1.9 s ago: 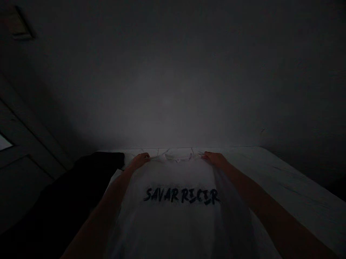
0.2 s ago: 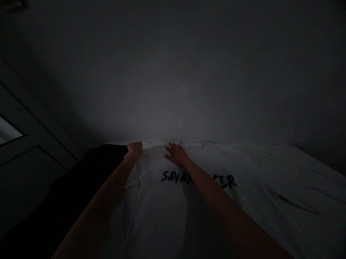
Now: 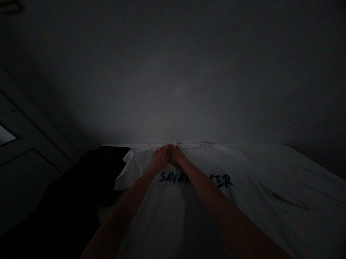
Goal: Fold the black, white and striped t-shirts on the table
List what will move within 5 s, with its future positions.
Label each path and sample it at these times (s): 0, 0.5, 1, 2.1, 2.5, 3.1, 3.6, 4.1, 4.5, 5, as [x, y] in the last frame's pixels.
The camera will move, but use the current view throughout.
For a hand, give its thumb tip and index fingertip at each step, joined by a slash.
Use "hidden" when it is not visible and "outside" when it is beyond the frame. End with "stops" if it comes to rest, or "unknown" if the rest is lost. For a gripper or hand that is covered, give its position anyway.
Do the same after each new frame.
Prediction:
white t-shirt with dark lettering: [192, 212] [192, 212] [199, 213] [190, 213] [191, 218] [191, 218] [191, 218] [190, 224] [186, 218] [197, 224]
left hand: [162, 154]/[164, 149] [163, 155]/[162, 148] [212, 153]/[210, 146] [221, 155]/[215, 146] unknown
right hand: [165, 156]/[164, 148] [181, 153]/[180, 145] [230, 149]/[224, 144] [276, 159]/[276, 160] [239, 162]/[236, 154] [266, 208]/[255, 192] outside outside outside outside

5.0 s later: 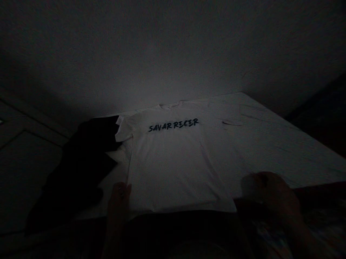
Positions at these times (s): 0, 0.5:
right hand: [253, 175]/[254, 179] [262, 176]/[260, 178]

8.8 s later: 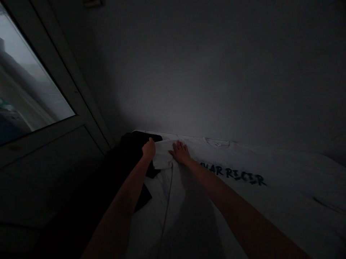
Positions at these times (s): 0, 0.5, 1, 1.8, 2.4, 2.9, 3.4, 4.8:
white t-shirt with dark lettering: [232, 205] [231, 213] [231, 213] [231, 213] [231, 213] [231, 213] [235, 201] [236, 206]
right hand: [169, 151]/[173, 144] [171, 158]/[169, 155] [276, 178]/[280, 170] outside [249, 208]/[238, 188] [232, 159]/[225, 156] [161, 146]/[159, 141] [215, 139]/[216, 141]

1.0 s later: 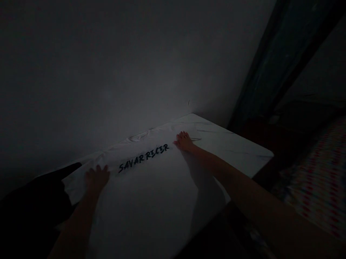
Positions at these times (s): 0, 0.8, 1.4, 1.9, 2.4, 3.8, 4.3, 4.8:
white t-shirt with dark lettering: [151, 187] [151, 187] [151, 187] [151, 187] [153, 176] [158, 179] [163, 175] [167, 176]
left hand: [115, 166]/[112, 163] outside/[104, 255] [141, 179]/[136, 168] [106, 226]/[102, 211] [110, 204]/[107, 204] [113, 159]/[116, 156] [117, 148]/[117, 147] [122, 149]/[121, 145]
right hand: [173, 143]/[174, 136] [221, 194]/[212, 178] [164, 173]/[156, 165] [150, 146]/[147, 146] [84, 175]/[80, 172] [132, 138]/[134, 139] [139, 141]/[140, 140] [137, 150]/[136, 146]

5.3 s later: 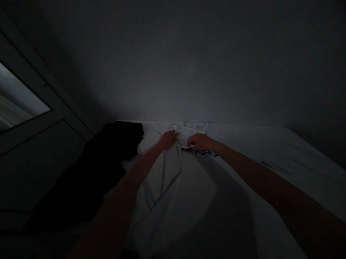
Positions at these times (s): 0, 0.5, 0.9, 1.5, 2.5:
white t-shirt with dark lettering: [208, 183] [211, 183] [214, 185] [215, 186] [202, 175]
left hand: [176, 139]/[178, 134] [170, 188]/[165, 185] [160, 242]/[165, 222] [174, 238]/[175, 235] [186, 144]/[188, 137]
right hand: [192, 148]/[188, 148] [195, 209]/[187, 201] [185, 233]/[169, 212] outside [252, 146]/[257, 138]

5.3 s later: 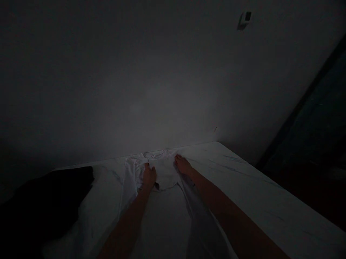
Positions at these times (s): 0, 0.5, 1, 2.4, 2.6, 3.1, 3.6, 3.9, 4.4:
white t-shirt with dark lettering: [165, 209] [166, 215] [166, 229] [177, 233] [174, 229] [174, 229] [173, 233] [172, 244] [169, 245]
left hand: [152, 167]/[150, 163] [157, 167]/[151, 163] [160, 182]/[157, 170] unknown
right hand: [175, 162]/[174, 158] [174, 160]/[175, 155] [180, 183]/[177, 174] outside [212, 234]/[204, 217] outside outside outside outside

